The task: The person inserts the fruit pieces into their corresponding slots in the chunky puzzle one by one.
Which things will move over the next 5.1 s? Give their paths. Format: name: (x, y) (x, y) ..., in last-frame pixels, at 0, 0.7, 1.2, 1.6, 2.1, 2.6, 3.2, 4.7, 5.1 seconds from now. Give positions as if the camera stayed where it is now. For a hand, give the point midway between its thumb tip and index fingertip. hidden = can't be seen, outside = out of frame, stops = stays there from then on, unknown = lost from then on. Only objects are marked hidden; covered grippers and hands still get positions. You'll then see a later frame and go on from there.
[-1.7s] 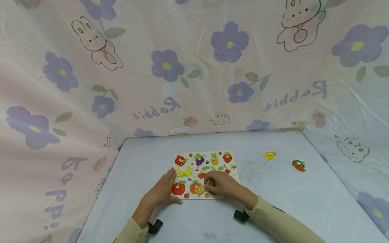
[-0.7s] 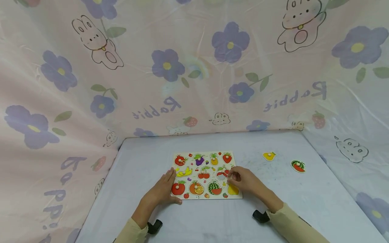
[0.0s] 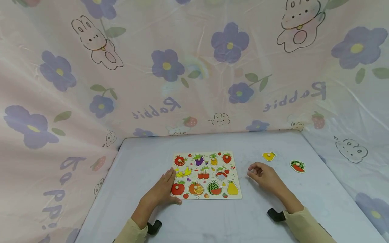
watermelon puzzle piece: (298, 167) (298, 167) (298, 167) (298, 167) (297, 165) (297, 165) (294, 164) (257, 161) (249, 164)
right hand: (251, 174) (277, 165) (293, 163) (297, 164) (300, 164) (303, 166) (300, 164) (260, 161) (253, 165)

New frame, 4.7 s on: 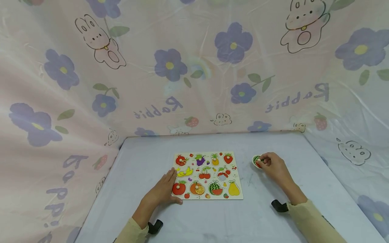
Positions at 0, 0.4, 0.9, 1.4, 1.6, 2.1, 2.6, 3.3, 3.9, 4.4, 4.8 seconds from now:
watermelon puzzle piece: (259, 162) (251, 164) (241, 167) (233, 171) (230, 173) (222, 180) (217, 186) stops
right hand: (262, 162) (254, 165) (244, 168) (236, 172) (232, 175) (223, 182) (218, 186) (216, 190) stops

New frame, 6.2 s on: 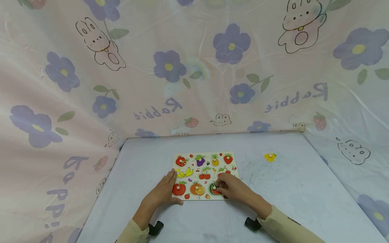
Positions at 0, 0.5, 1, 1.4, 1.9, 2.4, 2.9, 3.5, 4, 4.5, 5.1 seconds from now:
yellow pear puzzle piece: (270, 157) (270, 157) (270, 157) (270, 157) (270, 157) (270, 157) (269, 156) (270, 157) (269, 157) (268, 158) (262, 160)
right hand: (219, 191) (226, 184) (236, 176) (243, 170) (254, 165) (264, 160) (271, 158) (275, 159) (275, 159) (273, 159) (266, 161)

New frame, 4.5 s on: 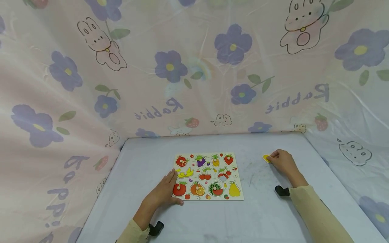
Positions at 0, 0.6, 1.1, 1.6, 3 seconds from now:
yellow pear puzzle piece: (269, 159) (263, 161) (254, 164) (246, 170) (234, 188)
right hand: (274, 159) (267, 161) (258, 164) (249, 169) (236, 187)

